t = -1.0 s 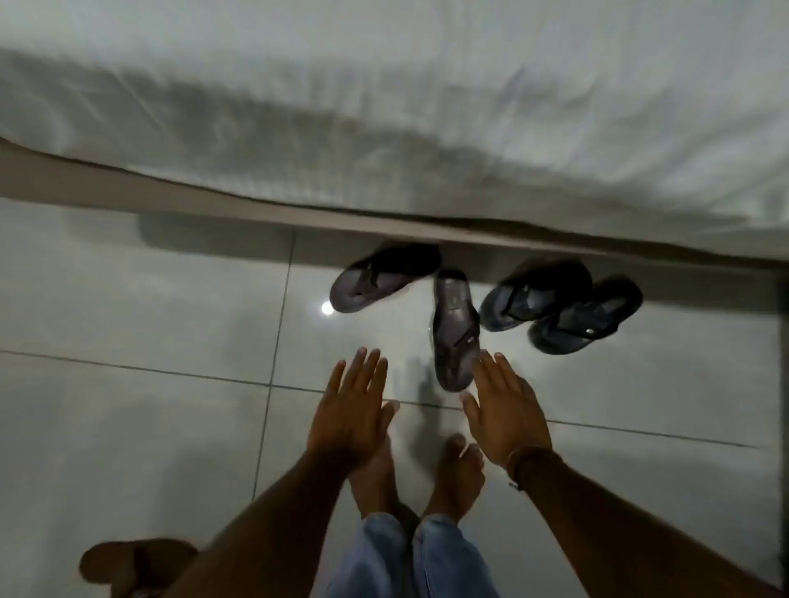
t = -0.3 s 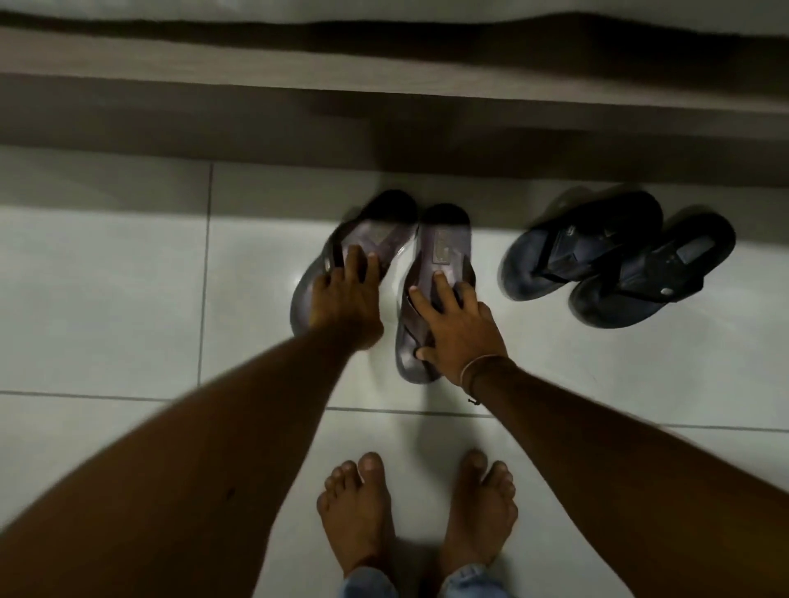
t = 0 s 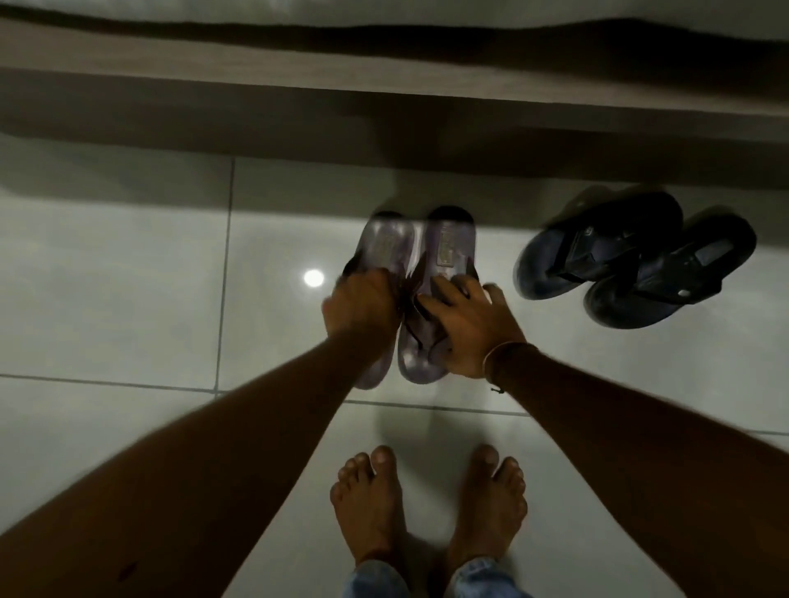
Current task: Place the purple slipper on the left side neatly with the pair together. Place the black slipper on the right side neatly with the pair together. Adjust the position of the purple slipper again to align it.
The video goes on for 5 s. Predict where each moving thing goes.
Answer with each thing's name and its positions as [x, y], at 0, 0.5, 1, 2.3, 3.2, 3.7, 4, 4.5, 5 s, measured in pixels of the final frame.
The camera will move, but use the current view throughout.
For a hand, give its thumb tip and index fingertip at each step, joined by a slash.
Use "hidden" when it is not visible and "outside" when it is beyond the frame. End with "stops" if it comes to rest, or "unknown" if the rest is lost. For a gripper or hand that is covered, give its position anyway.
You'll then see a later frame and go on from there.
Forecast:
purple slipper: [374, 296] [374, 289] [361, 293] [355, 292] [355, 292] [355, 292] [355, 292] [351, 299] [348, 307]
purple slipper: [438, 293] [432, 312] [423, 310] [439, 292] [439, 292] [439, 292] [439, 292] [411, 304] [407, 309]
black slipper: [597, 244] [597, 244] [597, 244] [621, 229] [580, 322] [585, 314] stops
black slipper: [671, 273] [671, 273] [671, 273] [676, 273] [647, 326] [648, 322] [656, 317] stops
left hand: [399, 284]/[384, 286] [414, 304]/[389, 259] [403, 309]/[374, 262] [610, 276]/[648, 216] [595, 364]/[600, 286] [617, 338]/[603, 272] [472, 341]/[452, 276] [331, 372]/[342, 278] [334, 378]/[341, 287]
right hand: [432, 358]/[423, 295] [410, 354]/[422, 298] [416, 355]/[417, 306] [689, 277]/[755, 275] [651, 355]/[668, 295] [647, 352]/[670, 288] [541, 350]/[547, 295] [400, 371]/[420, 295] [403, 370]/[418, 299]

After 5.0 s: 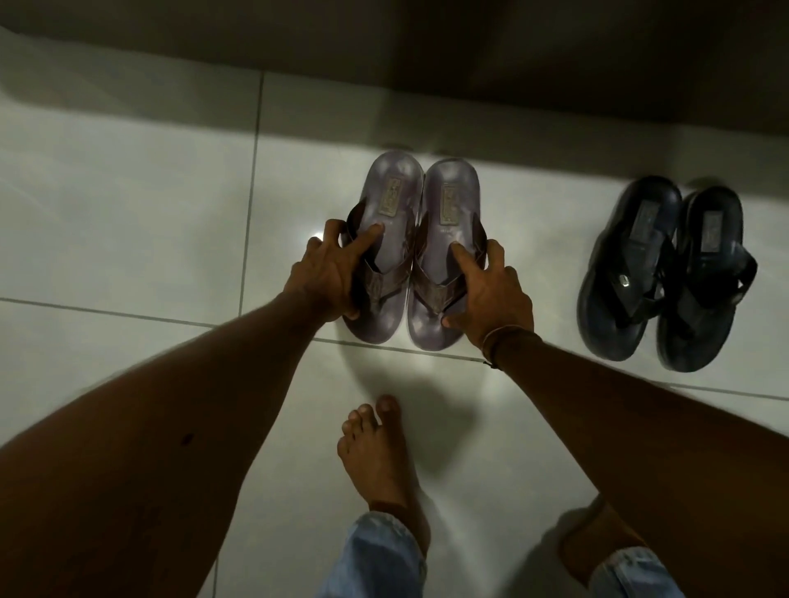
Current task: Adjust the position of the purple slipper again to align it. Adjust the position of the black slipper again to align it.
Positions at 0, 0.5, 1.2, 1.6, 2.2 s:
black slipper: [630, 268] [630, 268] [640, 267] [657, 283] outside
black slipper: [704, 279] [704, 279] [704, 278] [715, 289] outside
left hand: [365, 320]/[378, 223] [483, 348]/[501, 222] [614, 343]/[646, 243] [632, 356]/[654, 259] outside
right hand: [438, 316]/[458, 242] [601, 358]/[664, 293] [712, 354]/[729, 270] [722, 360]/[738, 282] outside

